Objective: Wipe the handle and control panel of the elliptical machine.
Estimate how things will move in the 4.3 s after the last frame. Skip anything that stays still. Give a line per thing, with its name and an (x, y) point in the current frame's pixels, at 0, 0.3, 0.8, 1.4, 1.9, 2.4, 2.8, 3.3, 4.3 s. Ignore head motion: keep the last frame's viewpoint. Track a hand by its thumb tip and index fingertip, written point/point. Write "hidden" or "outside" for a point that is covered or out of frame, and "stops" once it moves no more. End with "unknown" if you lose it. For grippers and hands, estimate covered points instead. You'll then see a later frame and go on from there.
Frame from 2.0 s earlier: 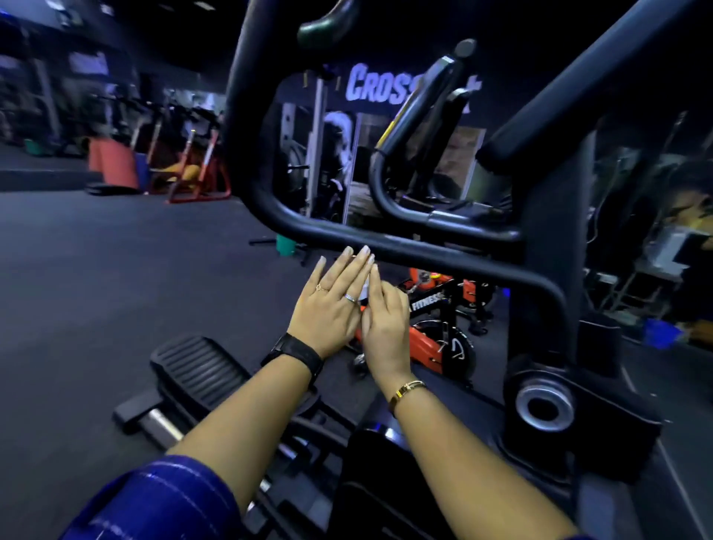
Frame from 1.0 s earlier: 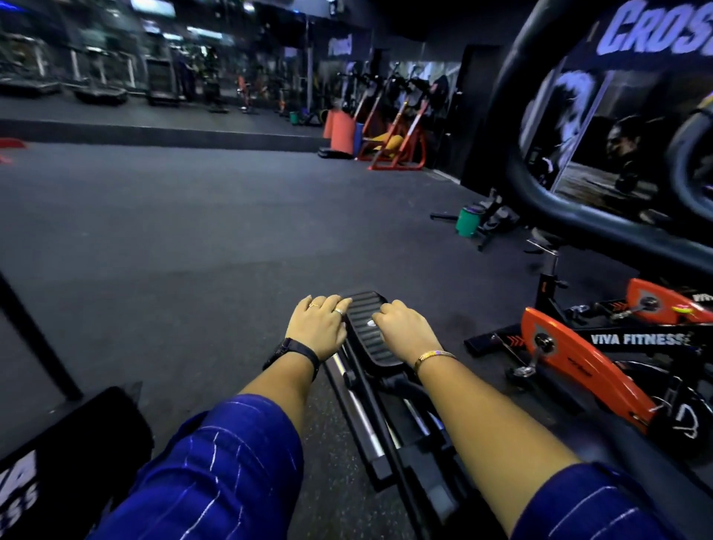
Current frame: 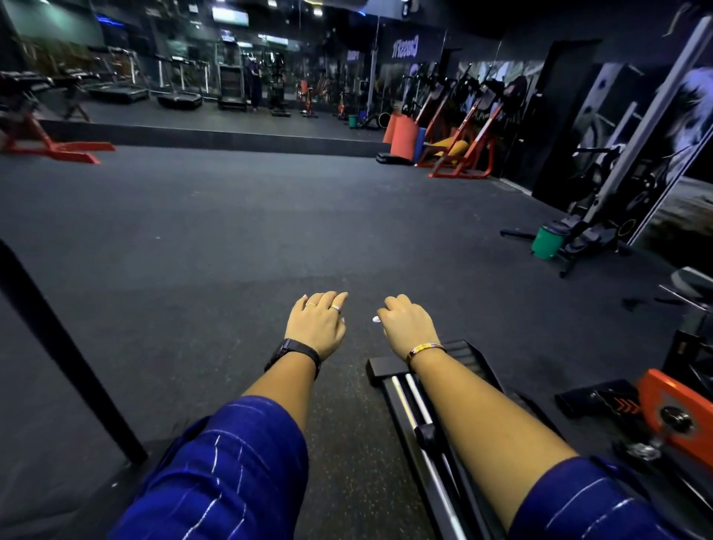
small white wipe: (377, 320) (374, 306) (422, 262) (496, 246) (548, 244) (620, 289) (705, 329) outside outside
left hand: (340, 315)/(343, 289) (344, 302)/(346, 280) (394, 259)/(398, 244) (475, 235)/(483, 223) (521, 229)/(535, 220) (588, 272)/(613, 268) (665, 325)/(707, 317) outside outside
right hand: (395, 349)/(395, 339) (388, 331)/(389, 323) (428, 280)/(430, 273) (497, 261)/(499, 255) (553, 251)/(556, 246) (604, 306)/(610, 293) (666, 350)/(684, 332) outside outside

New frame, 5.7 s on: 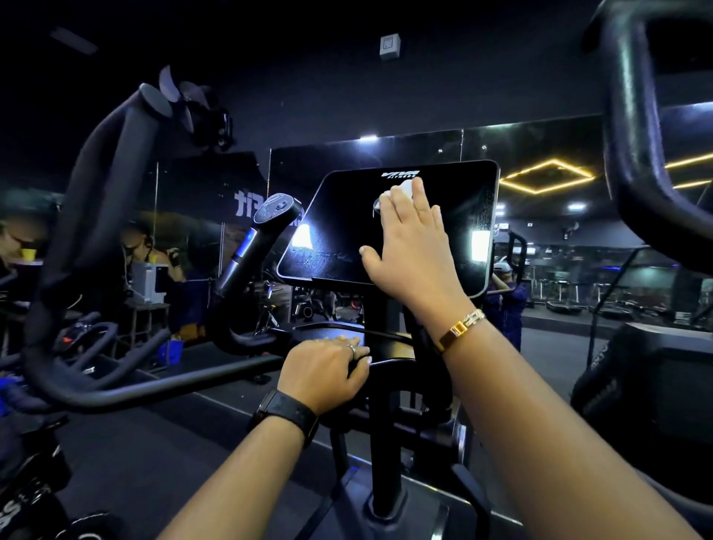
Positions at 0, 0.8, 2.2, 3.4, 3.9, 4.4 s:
small white wipe: (403, 188) (392, 194) (414, 191) hidden hidden (455, 215)
left hand: (365, 359)/(365, 357) (358, 352)/(358, 359) (355, 369)/(360, 350) (351, 369)/(358, 349) (351, 370)/(357, 350) (333, 307)/(328, 279)
right hand: (368, 246)/(387, 193) (379, 221)/(393, 194) (382, 232)/(411, 185) (371, 211)/(391, 207) (385, 273)/(427, 293) (451, 225)/(440, 232)

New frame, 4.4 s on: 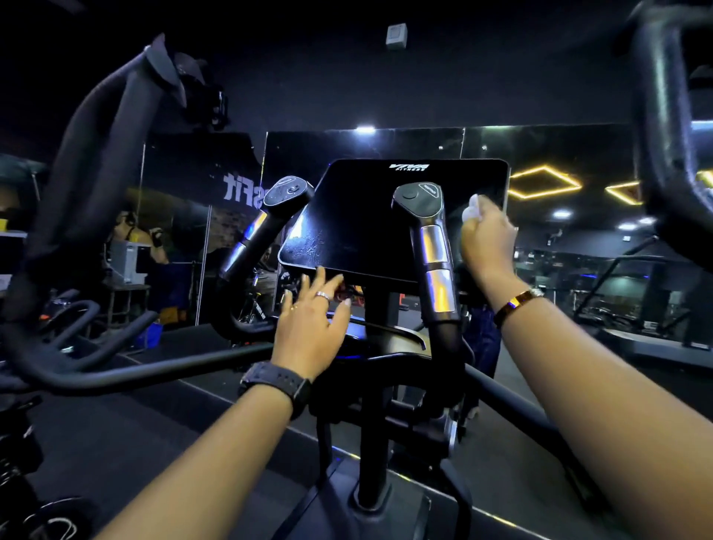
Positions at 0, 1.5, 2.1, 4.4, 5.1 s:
small white wipe: (471, 209) (302, 214) (346, 177) (469, 180) (500, 218)
left hand: (342, 295)/(337, 266) (280, 242)/(302, 232) (313, 256)/(290, 222) (367, 258)/(370, 227) (380, 266)/(381, 239)
right hand: (467, 218)/(454, 225) (297, 238)/(287, 226) (343, 172)/(342, 163) (453, 204)/(453, 178) (464, 232)/(478, 206)

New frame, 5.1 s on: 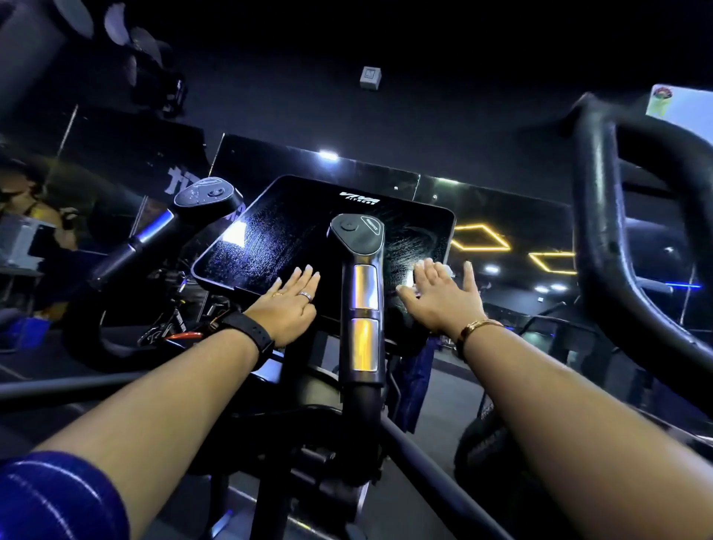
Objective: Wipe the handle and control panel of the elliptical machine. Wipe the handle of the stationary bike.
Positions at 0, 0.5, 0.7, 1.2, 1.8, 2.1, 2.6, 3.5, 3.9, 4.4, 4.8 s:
small white wipe: (441, 271) (422, 307) (413, 323) (386, 447) outside hidden hidden hidden hidden hidden hidden
left hand: (309, 301)/(316, 270) (321, 333)/(330, 302) (308, 353)/(314, 315) (235, 403)/(245, 378) outside unknown
right hand: (404, 279)/(421, 254) (401, 341)/(396, 291) (387, 361)/(388, 312) (394, 448)/(375, 437) outside unknown

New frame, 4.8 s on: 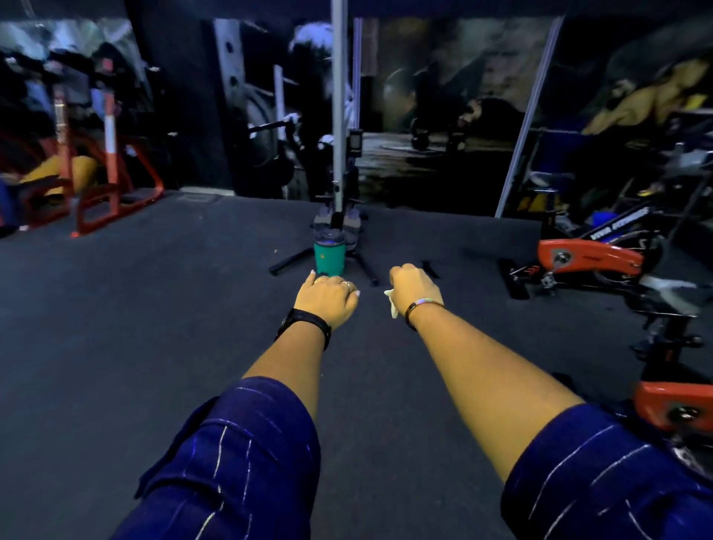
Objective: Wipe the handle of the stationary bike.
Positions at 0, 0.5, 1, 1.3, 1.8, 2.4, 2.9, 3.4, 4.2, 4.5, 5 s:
small white wipe: (391, 301) (477, 269) (645, 286) outside outside outside outside hidden hidden hidden hidden
left hand: (353, 290)/(350, 293) (447, 255)/(448, 259) (608, 266)/(605, 273) outside outside outside outside unknown
right hand: (395, 290)/(398, 283) (495, 265)/(496, 259) (666, 281)/(666, 279) outside outside outside outside unknown

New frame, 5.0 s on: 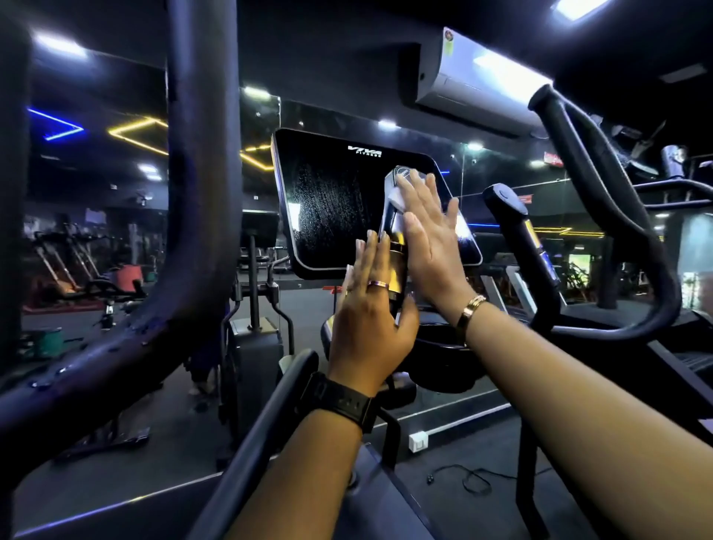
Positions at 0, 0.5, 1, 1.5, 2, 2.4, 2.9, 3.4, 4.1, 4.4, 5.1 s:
small white wipe: (398, 191) (394, 189) (390, 168) (427, 201) (383, 194) (382, 213) (381, 237) (371, 289) outside outside outside
left hand: (409, 294)/(379, 236) (408, 295)/(378, 239) (406, 295)/(377, 240) (404, 295)/(379, 242) (401, 305)/(367, 251) (387, 319)/(363, 272) (375, 367)/(353, 306) (359, 461)/(340, 372) outside outside outside
right hand: (413, 211)/(401, 179) (396, 198)/(393, 163) (386, 157)/(380, 182) (407, 165)/(388, 182) (388, 186)/(369, 181) (384, 277)/(363, 248) (386, 250)/(372, 228) (376, 303)/(369, 266) outside outside (24, 504)/outside

